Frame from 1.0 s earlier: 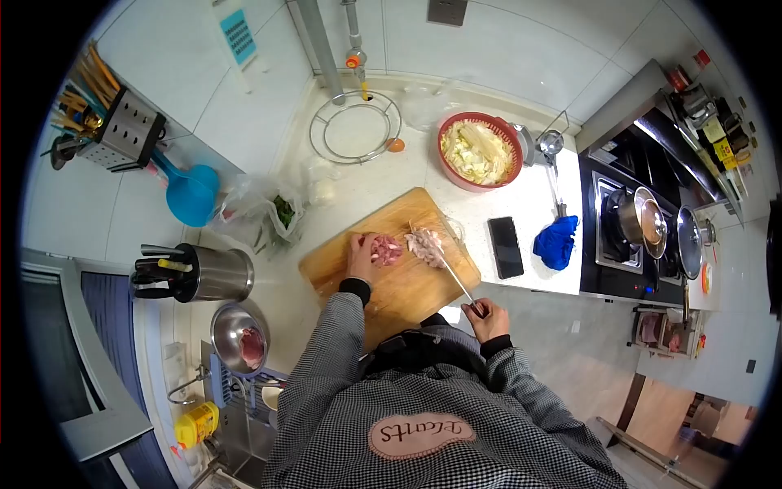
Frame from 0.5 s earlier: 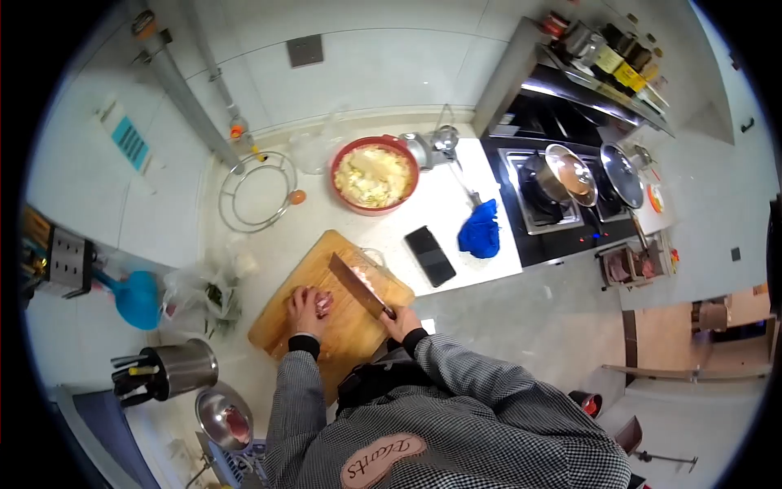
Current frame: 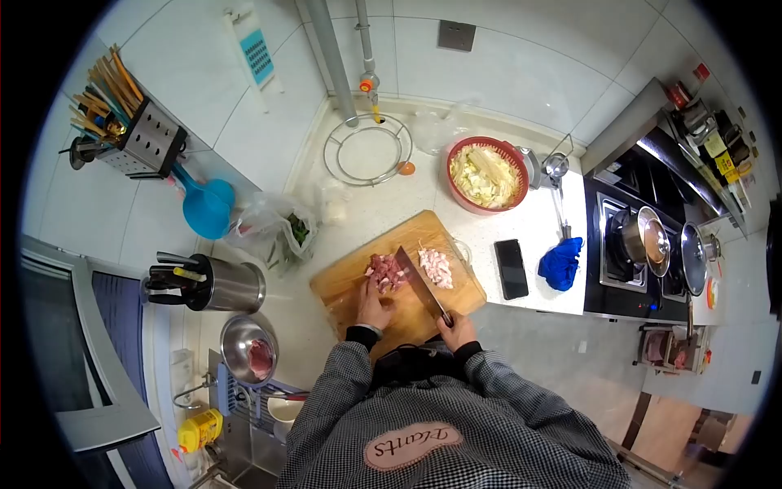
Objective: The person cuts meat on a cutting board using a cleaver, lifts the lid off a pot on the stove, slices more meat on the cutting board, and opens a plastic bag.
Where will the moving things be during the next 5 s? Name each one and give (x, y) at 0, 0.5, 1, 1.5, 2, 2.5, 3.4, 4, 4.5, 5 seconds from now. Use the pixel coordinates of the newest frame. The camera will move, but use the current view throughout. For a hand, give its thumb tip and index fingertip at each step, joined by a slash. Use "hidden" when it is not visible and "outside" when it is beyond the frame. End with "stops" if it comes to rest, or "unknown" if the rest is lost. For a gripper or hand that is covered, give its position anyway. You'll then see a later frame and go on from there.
steel cleaver with wooden handle: (419, 282) (404, 273) (434, 248) (435, 238) (422, 242) (448, 251) stops
clear plastic bag: (437, 128) (437, 128) (437, 128) (437, 128) (437, 128) (437, 128) (414, 112) (412, 243) (416, 228) (401, 247)
left hand: (390, 304)/(371, 274) (388, 295)/(371, 267) (378, 307)/(365, 283) (366, 317)/(355, 302) (368, 319)/(354, 301) (375, 325)/(364, 308) (385, 249)/(387, 239) (378, 241)/(404, 232) (329, 245)/(352, 231) (395, 249)/(388, 239)
right hand: (438, 317)/(446, 322) (429, 308)/(436, 308) (458, 285)/(466, 274) (460, 276)/(463, 264) (457, 277)/(459, 269) (445, 198)/(445, 184) (450, 117)/(442, 115) (449, 230)/(445, 197) (465, 207)/(455, 198) (425, 238)/(417, 208)

